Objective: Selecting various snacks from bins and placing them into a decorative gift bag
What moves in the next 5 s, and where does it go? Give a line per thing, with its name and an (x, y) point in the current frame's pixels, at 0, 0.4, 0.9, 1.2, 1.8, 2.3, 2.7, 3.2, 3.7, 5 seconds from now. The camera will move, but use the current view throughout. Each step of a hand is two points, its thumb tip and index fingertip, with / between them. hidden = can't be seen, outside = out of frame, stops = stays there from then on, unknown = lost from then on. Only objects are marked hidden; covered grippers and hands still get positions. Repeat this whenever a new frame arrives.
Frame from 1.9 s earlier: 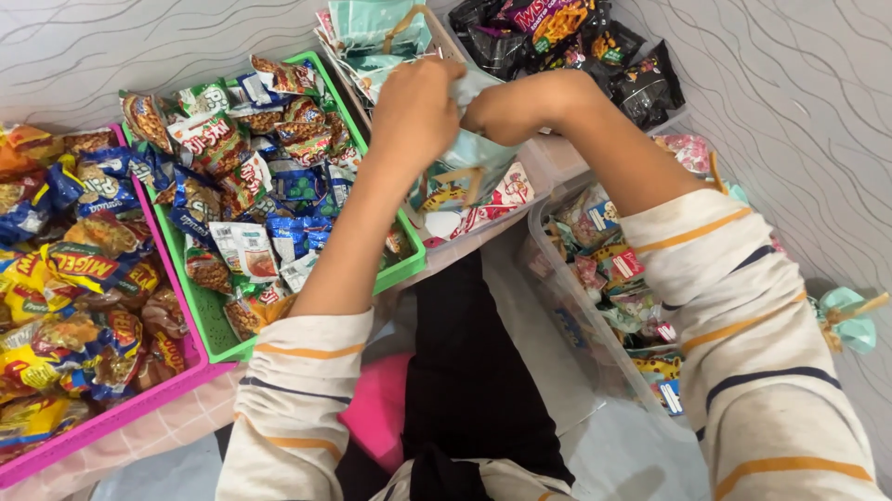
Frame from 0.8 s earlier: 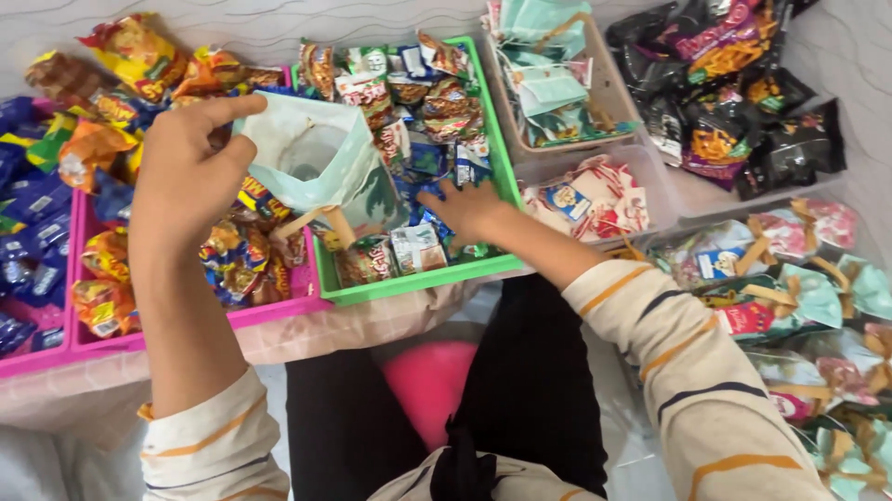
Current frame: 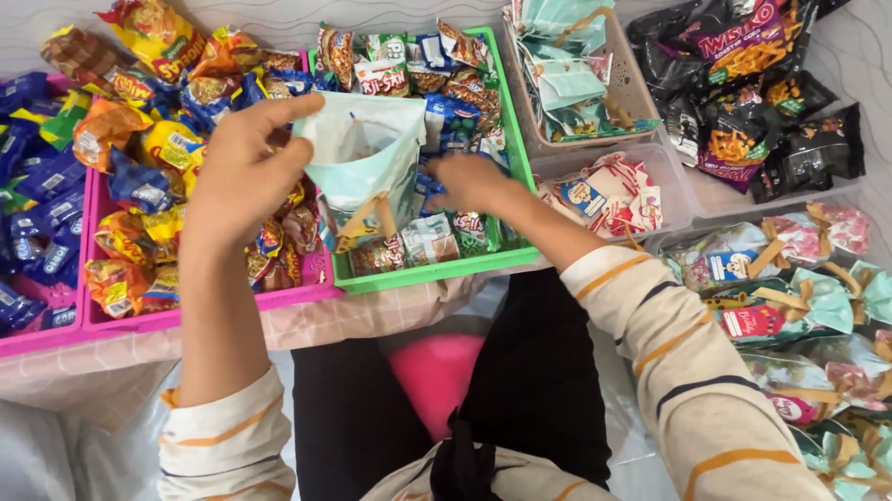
mint green drawstring gift bag: (362, 164) (393, 170) (412, 194) (411, 215) (420, 216) (417, 217) (407, 220) (280, 249) (175, 272) (217, 253)
blue Pilus snack packet: (432, 188) (460, 101) (420, 147) (403, 201) hidden hidden hidden hidden (86, 314) hidden
left hand: (298, 147)/(322, 100) (340, 149)/(371, 98) (375, 180)/(399, 125) (386, 207)/(414, 145) (403, 248)/(436, 185) (395, 242)/(422, 178) (394, 241)/(420, 178) (215, 259)/(242, 159) (96, 305)/(111, 219) (174, 257)/(189, 190)
right hand: (426, 204)/(419, 164) (476, 122)/(466, 91) (459, 146)/(449, 130) (434, 176)/(414, 167) (416, 243)/(428, 245) (416, 241)/(427, 238) (390, 246)/(413, 255) (285, 221)/(274, 247) (251, 216)/(229, 217) (261, 238)/(205, 222)

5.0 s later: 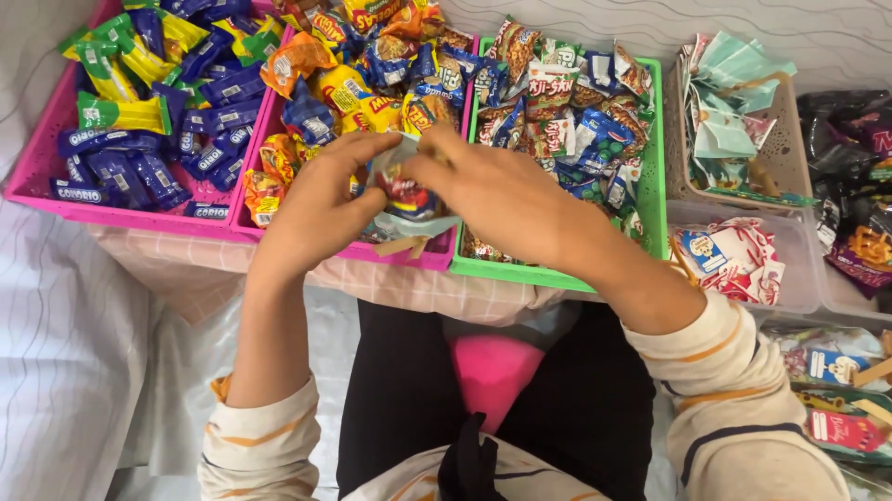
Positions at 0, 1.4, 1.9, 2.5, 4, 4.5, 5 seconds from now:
mint green drawstring gift bag: (407, 202) (167, 97) (98, 121) (93, 127) (127, 161) (150, 160) (231, 119)
yellow and red snack packet: (407, 189) (170, 93) (108, 109) (102, 122) hidden hidden hidden
dark blue cookie packet: (220, 153) (220, 153) (220, 153) (219, 134) hidden hidden hidden
left hand: (376, 194)/(402, 139) (65, 86)/(29, 78) (22, 117)/(5, 49) (28, 131)/(5, 69) (94, 180)/(85, 116) (108, 176)/(101, 108) (136, 126)/(165, 17)

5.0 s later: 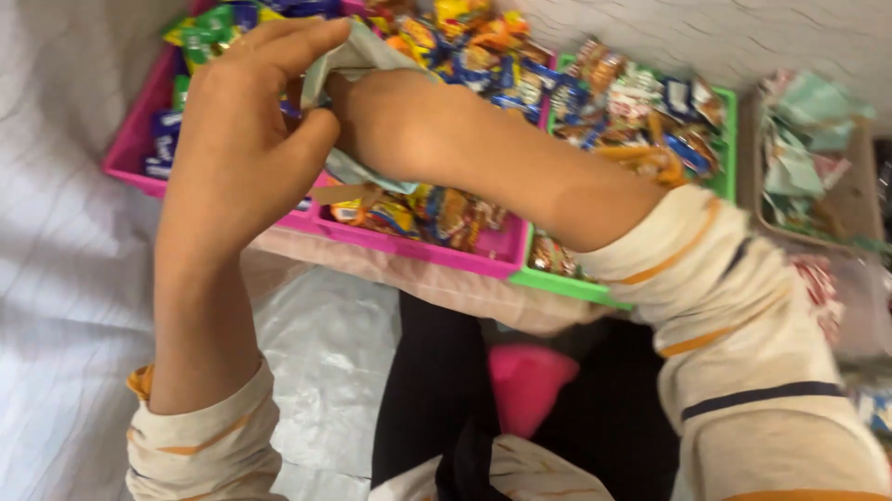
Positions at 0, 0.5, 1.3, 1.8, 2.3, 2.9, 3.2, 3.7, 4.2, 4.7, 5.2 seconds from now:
mint green drawstring gift bag: (365, 118) (620, 204) (623, 221) (655, 225) (658, 233) (646, 223) (635, 224) (624, 218) (600, 226) (607, 218) (623, 226)
yellow and red snack packet: hidden hidden hidden (654, 228) (659, 238) hidden hidden hidden (603, 219) (620, 216) (628, 225)
left hand: (307, 122)/(350, 23) (583, 171)/(643, 112) (611, 195)/(639, 161) (622, 198)/(650, 188) (660, 234)/(653, 214) (650, 249)/(646, 243) (659, 243)/(664, 241) (636, 240)/(617, 237) (553, 241)/(572, 239) (596, 269)/(596, 266) (637, 273)/(627, 295)
right hand: (334, 127)/(338, 108) (637, 189)/(627, 201) (663, 228)/(667, 243) (632, 294)/(633, 282) (618, 263)/(622, 269) (607, 275)/(619, 275) (609, 277)/(622, 280) (601, 279)/(615, 283) (601, 279)/(613, 281) (605, 277)/(617, 280) (620, 295)/(631, 296)

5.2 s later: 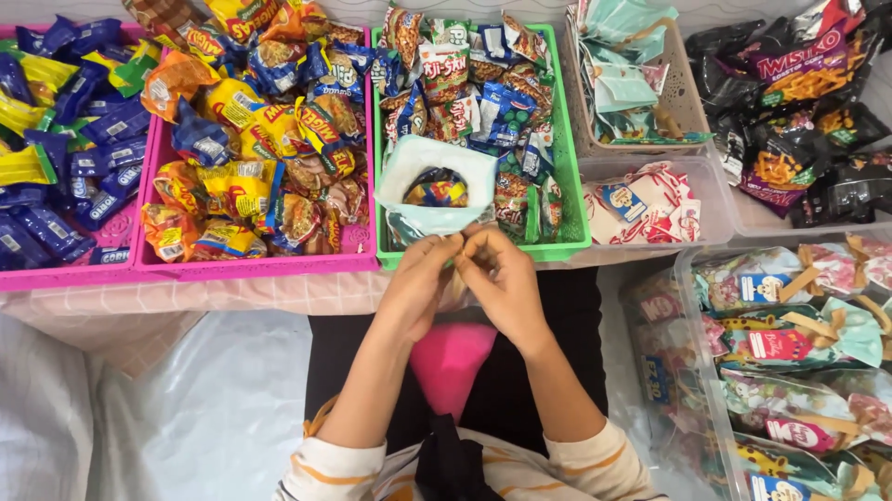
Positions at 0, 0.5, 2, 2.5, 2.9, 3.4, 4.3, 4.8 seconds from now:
mint green drawstring gift bag: (435, 192) (422, 190) (416, 187) (409, 183) (419, 179) (422, 173) (444, 192) (417, 170)
left hand: (462, 234)/(459, 258) (448, 209)/(464, 213) (440, 213)/(460, 208) (435, 205)/(445, 216) (433, 186)/(445, 184) (430, 180)/(436, 183) (444, 220)/(455, 213) (421, 198)/(438, 192)
right hand: (457, 260)/(464, 258) (450, 301)/(450, 294) (479, 212)/(482, 183) (433, 238)/(423, 250) (430, 256)/(424, 267) (441, 265)/(435, 266) (453, 303)/(466, 262) (568, 270)/(551, 250)

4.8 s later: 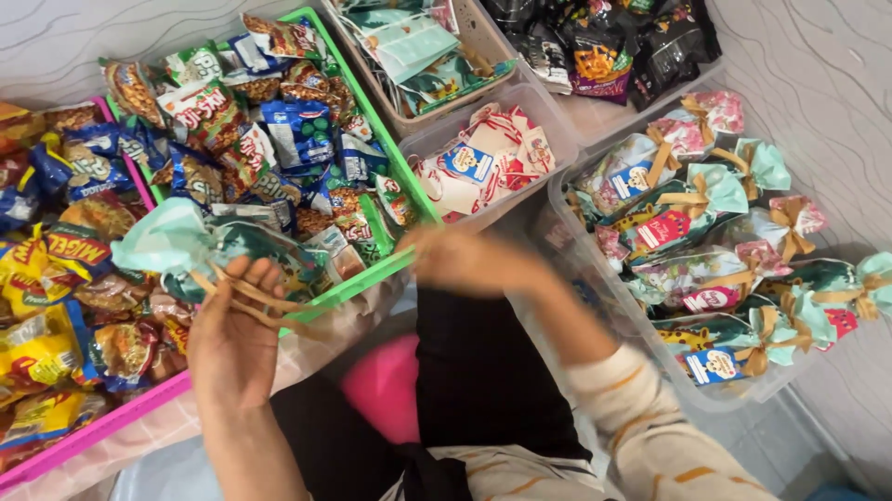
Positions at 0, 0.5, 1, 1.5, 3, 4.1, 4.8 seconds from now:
mint green drawstring gift bag: (202, 253) (218, 254) stops
pink gift tag with string: hidden hidden hidden hidden (488, 141) (492, 136) (365, 219)
left hand: (224, 280)/(244, 261) (248, 297)/(266, 283) (247, 300)/(266, 284) (250, 302)/(267, 286) (247, 304)/(265, 287) (246, 304)/(264, 287) (260, 303)/(265, 295)
right hand: (417, 279)/(399, 260) (494, 154)/(491, 118) (476, 154)/(479, 117) (489, 143)/(472, 134) (486, 124)/(493, 129) (509, 99)/(509, 100) (372, 222)/(368, 199)

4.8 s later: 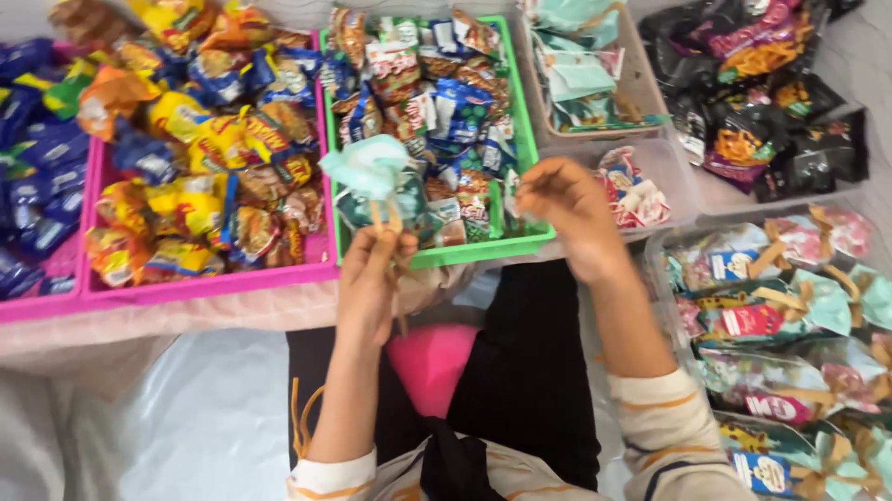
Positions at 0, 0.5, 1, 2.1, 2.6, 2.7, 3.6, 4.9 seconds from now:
mint green drawstring gift bag: (374, 184) (385, 194) (386, 198) (392, 184) (400, 187) (398, 189) (396, 190) (391, 201)
pink gift tag with string: (516, 195) hidden hidden (408, 232) hidden hidden hidden hidden
left hand: (388, 235)/(393, 230) (394, 247)/(396, 236) (398, 248)/(411, 244) (384, 219)/(397, 219) (411, 227)/(423, 227) (414, 228)/(426, 228) (416, 227)/(409, 219) (409, 245)/(404, 238)
right hand: (522, 199)/(525, 179) (427, 242)/(419, 222) (413, 249)/(395, 219) (440, 223)/(420, 195) (410, 255)/(409, 224) (408, 259)/(407, 225) (474, 227)/(472, 220) (405, 247)/(404, 237)

